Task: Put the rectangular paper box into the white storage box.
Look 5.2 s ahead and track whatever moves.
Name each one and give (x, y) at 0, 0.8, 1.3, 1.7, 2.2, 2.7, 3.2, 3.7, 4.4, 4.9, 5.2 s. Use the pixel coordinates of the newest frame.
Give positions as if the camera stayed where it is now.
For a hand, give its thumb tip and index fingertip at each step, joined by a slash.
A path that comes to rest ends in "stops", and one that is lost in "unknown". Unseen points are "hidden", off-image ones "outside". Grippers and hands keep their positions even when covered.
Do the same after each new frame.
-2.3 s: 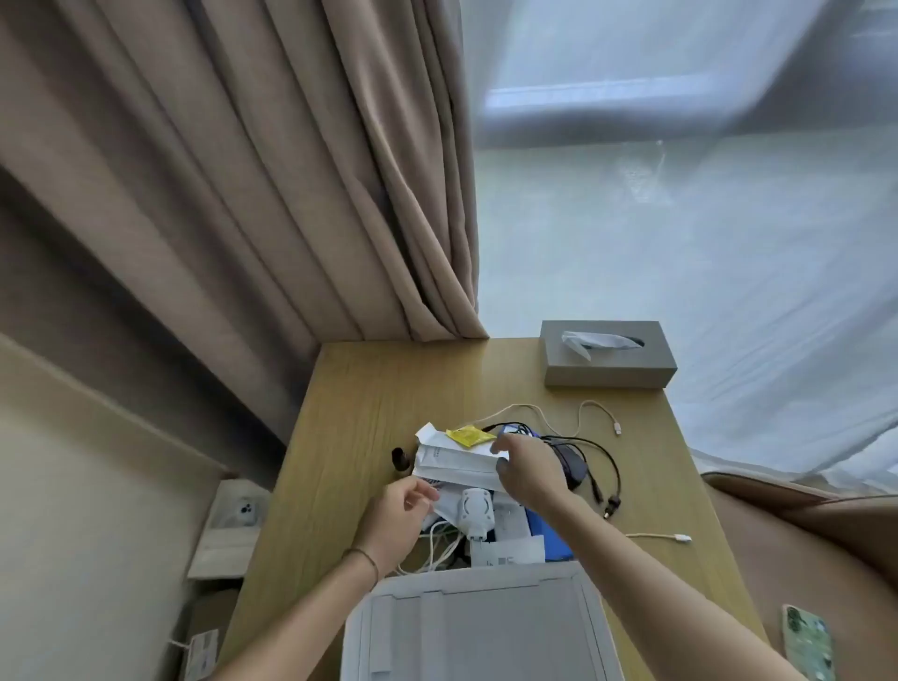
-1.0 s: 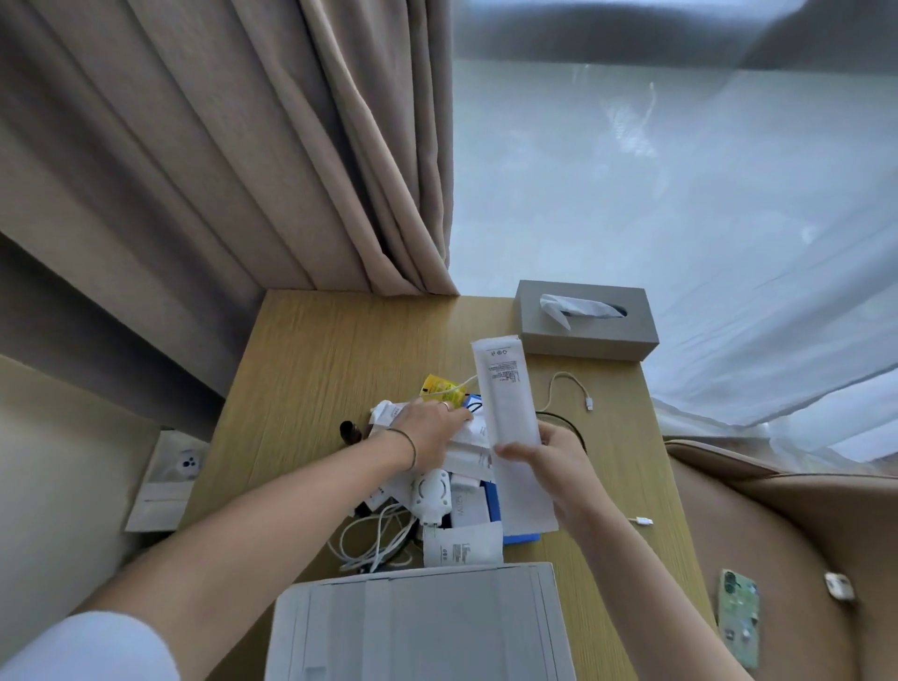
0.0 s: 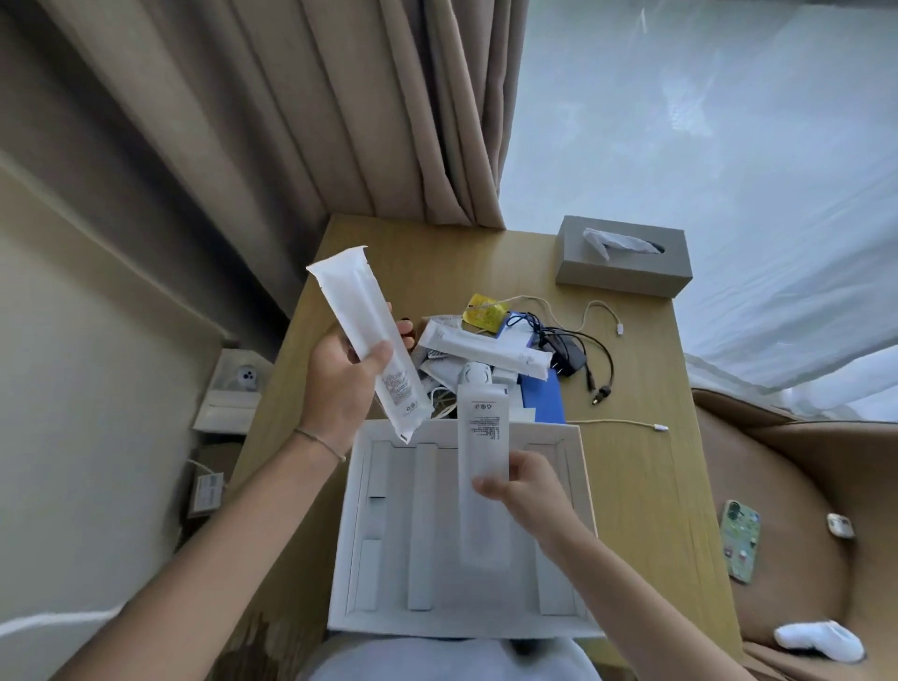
long white wrapped packet: (484, 475) (458, 525) stops
long white wrapped packet: (370, 345) (372, 451) (452, 502) (483, 524) stops
long white packet with QR code: (485, 350) (485, 350) (485, 350) (485, 350) (485, 350) (485, 350) (486, 346) (502, 336) (536, 406) (529, 473) (515, 514)
small white sachet: (443, 371) (443, 371) (443, 371) (443, 371) (443, 371) (443, 371) (443, 371) (443, 371) (465, 374) (454, 324) (446, 377)
left hand: (389, 342)/(394, 313) (382, 442)/(383, 427) (458, 487)/(459, 481) (491, 511)/(484, 514) (491, 512)/(473, 520) (457, 415)/(469, 416) (413, 376)/(425, 380) (420, 361)/(442, 358) (449, 372)/(460, 363) (442, 325)/(439, 345) (441, 372)/(448, 381)
right hand: (475, 484)/(471, 467) (456, 523)/(477, 534) (496, 483)/(518, 509) (526, 498)/(530, 512) (526, 466)/(519, 478) (503, 350)/(492, 355) (477, 347)/(473, 334) (486, 315)/(496, 313) (523, 375)/(520, 376) (519, 453)/(518, 450) (499, 500)/(506, 487)

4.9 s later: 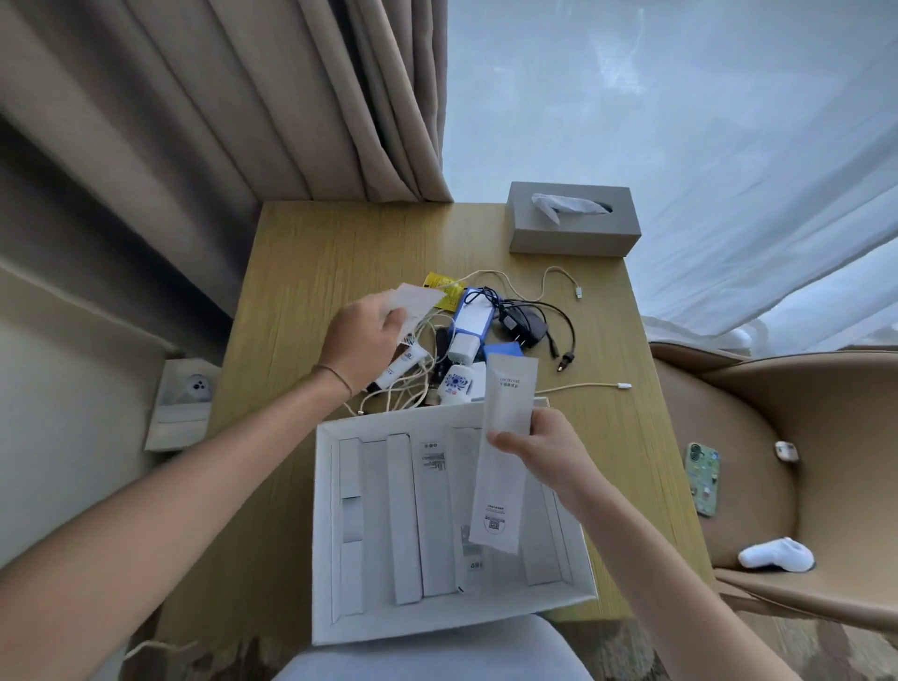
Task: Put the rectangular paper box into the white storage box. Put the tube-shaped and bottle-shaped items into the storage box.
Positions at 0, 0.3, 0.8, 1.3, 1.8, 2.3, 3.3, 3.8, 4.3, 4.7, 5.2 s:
long white packet with QR code: (502, 452) (493, 492) (495, 499) (506, 515) stops
small white sachet: (408, 309) (405, 367) (410, 449) (425, 493) (442, 526) (452, 545) stops
white tube with black cap: (400, 366) (400, 366) (400, 366) (400, 366) (400, 366) (400, 366) (387, 372) (391, 348) (425, 350) (440, 375) (424, 458)
white printed tube with black cap: (367, 362) (367, 362) (367, 362) (367, 362) (367, 362) (367, 362) (367, 362) (367, 362) (370, 352) (369, 354) (331, 374)
left hand: (395, 311)/(395, 334) (400, 363)/(409, 371) (405, 442)/(416, 440) (418, 484)/(419, 470) (437, 527)/(444, 487) (448, 529)/(453, 490) (336, 378)/(351, 374) (330, 378)/(342, 378) (378, 352)/(359, 348) (377, 365)/(361, 360) (342, 382)/(327, 380)
right hand: (491, 434)/(489, 430) (475, 482)/(482, 468) (498, 502)/(513, 513) (490, 508)/(477, 491) (496, 486)/(492, 492) (489, 471)/(486, 477) (397, 362)/(390, 362) (395, 354)/(385, 338) (420, 345)/(422, 356) (431, 369)/(431, 377) (421, 471)/(423, 463)

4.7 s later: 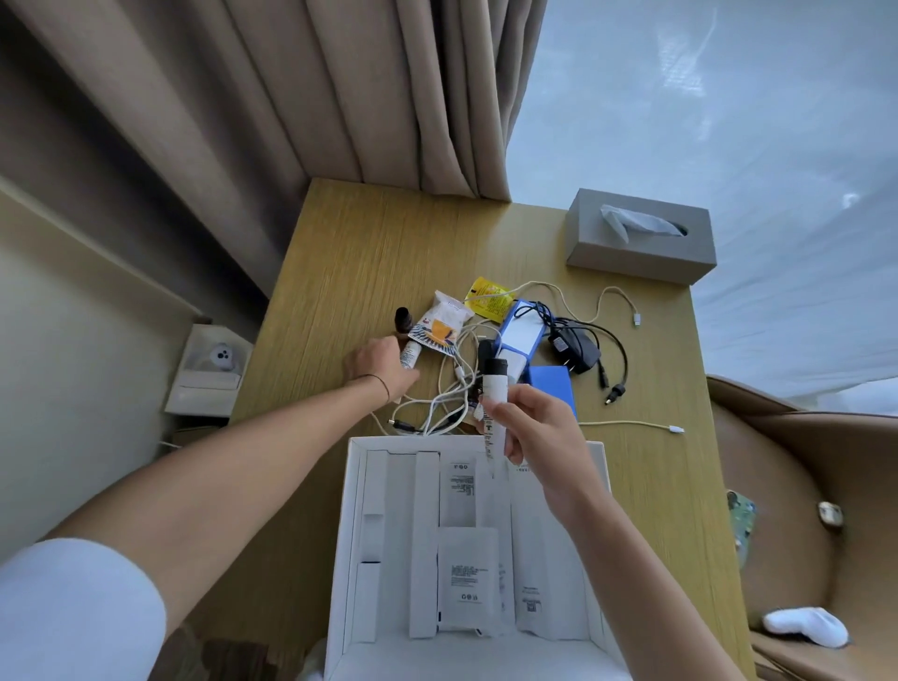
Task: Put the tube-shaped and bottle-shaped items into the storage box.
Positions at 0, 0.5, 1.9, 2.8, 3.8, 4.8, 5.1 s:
white tube with black cap: (495, 410) (460, 488) (450, 502) stops
white printed tube with black cap: (407, 359) (370, 383) (511, 574) stops
white bottle with blue pattern: (497, 409) (497, 409) (497, 409) (497, 409) (483, 373) (522, 405) (523, 466)
small brown bottle: (404, 323) (404, 323) (404, 323) (404, 323) (404, 323) (392, 296) (389, 295)
left hand: (413, 372)/(397, 364) (381, 394)/(365, 390) (503, 561)/(517, 529) (475, 417)/(487, 408) (402, 355)/(406, 346) (406, 306)/(400, 316) (403, 310)/(404, 323)
right hand: (485, 401)/(482, 408) (455, 504)/(457, 493) (542, 506)/(525, 505) (520, 398)/(497, 390) (478, 388)/(482, 363) (514, 438)/(499, 397) (508, 453)/(496, 452)

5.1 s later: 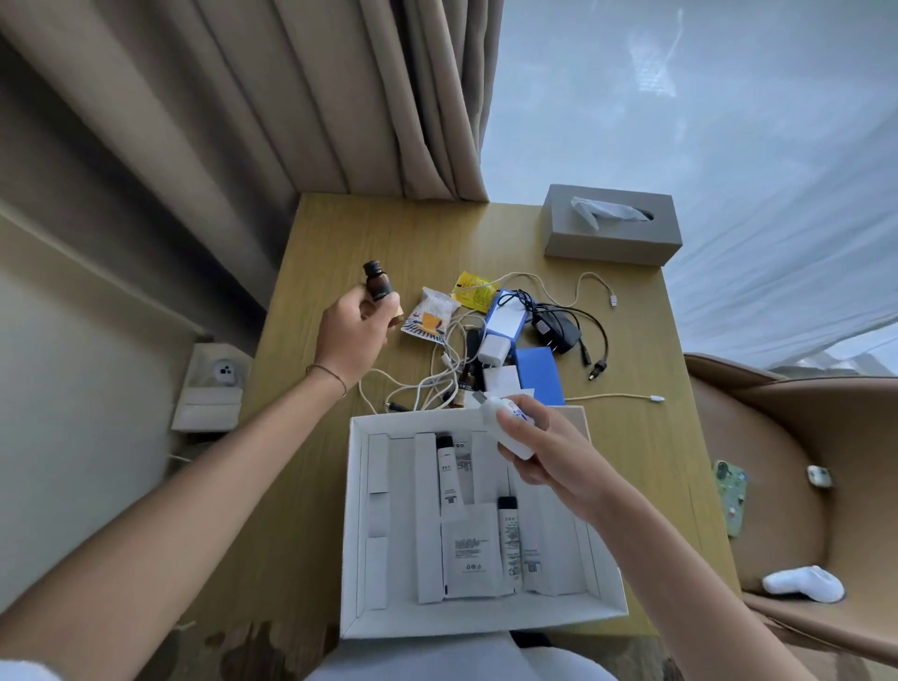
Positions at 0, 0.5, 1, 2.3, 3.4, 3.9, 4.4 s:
white bottle with blue pattern: (508, 424) (483, 466) (475, 467) hidden (478, 469) stops
small brown bottle: (379, 285) (412, 403) (438, 466) (513, 467) (506, 459) stops
small white charger plug: (494, 350) (494, 350) (494, 350) (494, 350) hidden (524, 344) (558, 364)
left hand: (392, 296)/(394, 309) (426, 413)/(425, 422) (450, 479)/(444, 468) (520, 463)/(523, 458) (451, 374)/(459, 378) (492, 384)/(498, 379) (502, 400)/(491, 392)
right hand: (493, 411)/(484, 416) (465, 463)/(483, 453) (475, 470)/(489, 448) (572, 426)/(552, 417) (502, 358)/(479, 339) (516, 349)/(525, 329) (553, 359)/(551, 346)

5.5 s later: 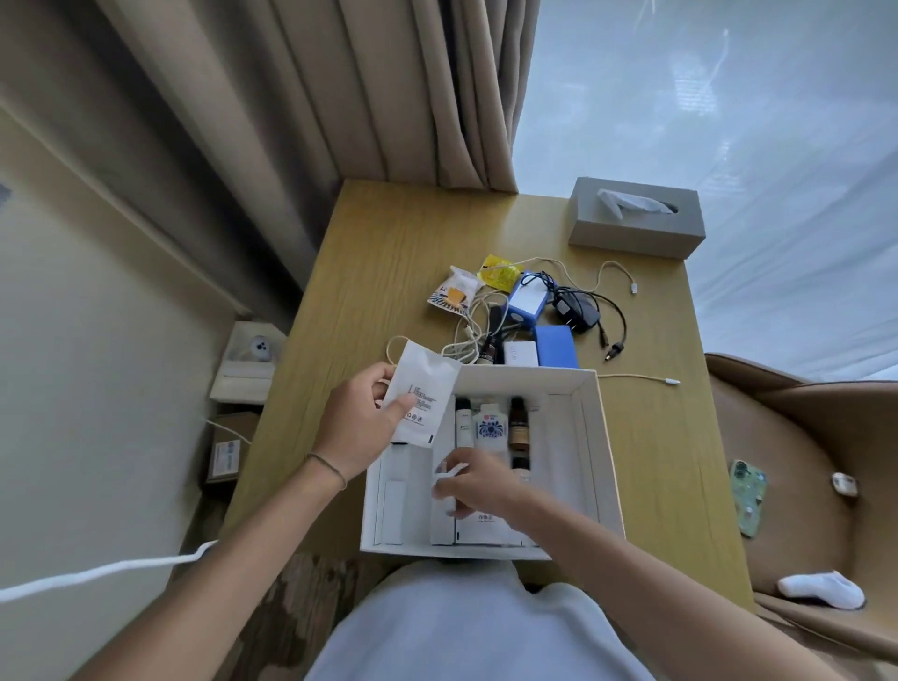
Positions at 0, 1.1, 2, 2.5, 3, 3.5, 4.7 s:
small white charger plug: (446, 482) (420, 526) stops
small white sachet: (420, 395) (462, 441) (477, 510) stops
small brown bottle: (488, 350) (488, 350) (488, 350) (488, 350) (485, 361) (488, 304) (511, 308)
white and orange snack packet: (457, 291) (457, 291) (457, 291) (457, 291) (457, 291) (457, 291) (453, 267)
left hand: (412, 395)/(410, 384) (445, 458)/(450, 383) (488, 440)/(483, 428) (466, 332)/(472, 334) (426, 321)/(433, 324) (429, 299)/(436, 295) (469, 261)/(445, 247)
right hand: (432, 494)/(439, 480) (512, 430)/(502, 429) (537, 385)/(522, 383) (516, 317)/(494, 317) (496, 344)/(482, 346) (494, 325)/(495, 313) (499, 330)/(504, 324)

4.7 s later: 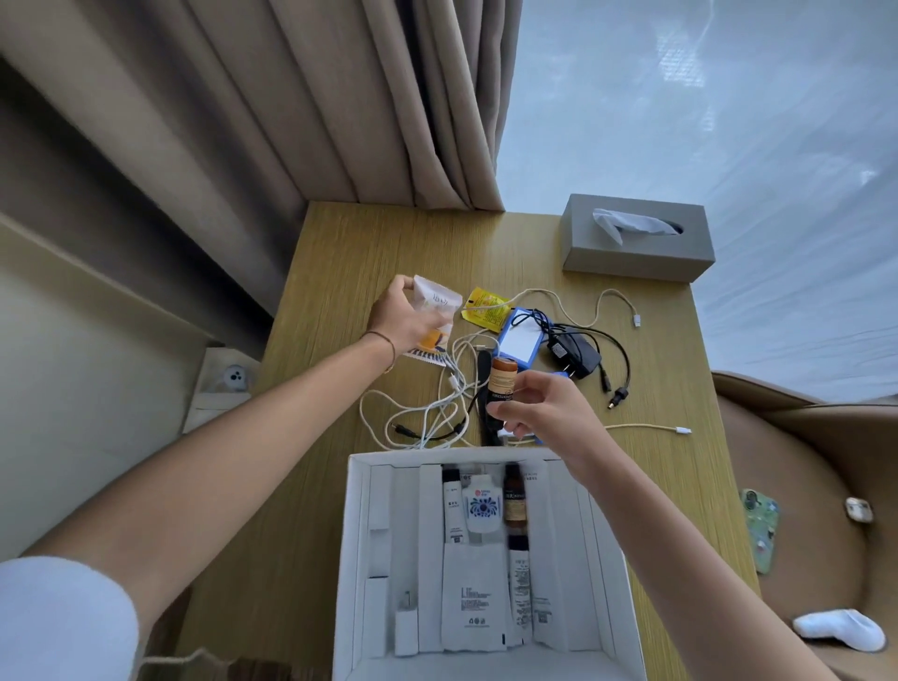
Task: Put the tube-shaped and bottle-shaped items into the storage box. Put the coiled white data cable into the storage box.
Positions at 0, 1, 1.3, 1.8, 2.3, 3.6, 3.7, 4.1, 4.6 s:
small brown bottle: (501, 388) (552, 509) (528, 518) (410, 542) (399, 572) (410, 564) stops
white and orange snack packet: (432, 319) (481, 583) (475, 601) (501, 596) stops
white data cable: (435, 407) (435, 407) (435, 407) (435, 407) (435, 407) (463, 389) (461, 392) (438, 321) (383, 371)
left hand: (451, 313)/(422, 297) (491, 578)/(484, 537) (480, 574)/(476, 552) (351, 497)/(358, 502) (339, 492)/(347, 495) (455, 388)/(432, 408) (464, 379)/(435, 398) (401, 245)/(430, 288) (253, 239)/(246, 241)
right hand: (488, 409)/(493, 399) (539, 493)/(533, 494) (522, 498)/(516, 510) (411, 522)/(412, 525) (393, 550)/(403, 538) (489, 407)/(484, 364) (458, 426)/(464, 345) (412, 385)/(412, 398) (536, 338)/(509, 368)

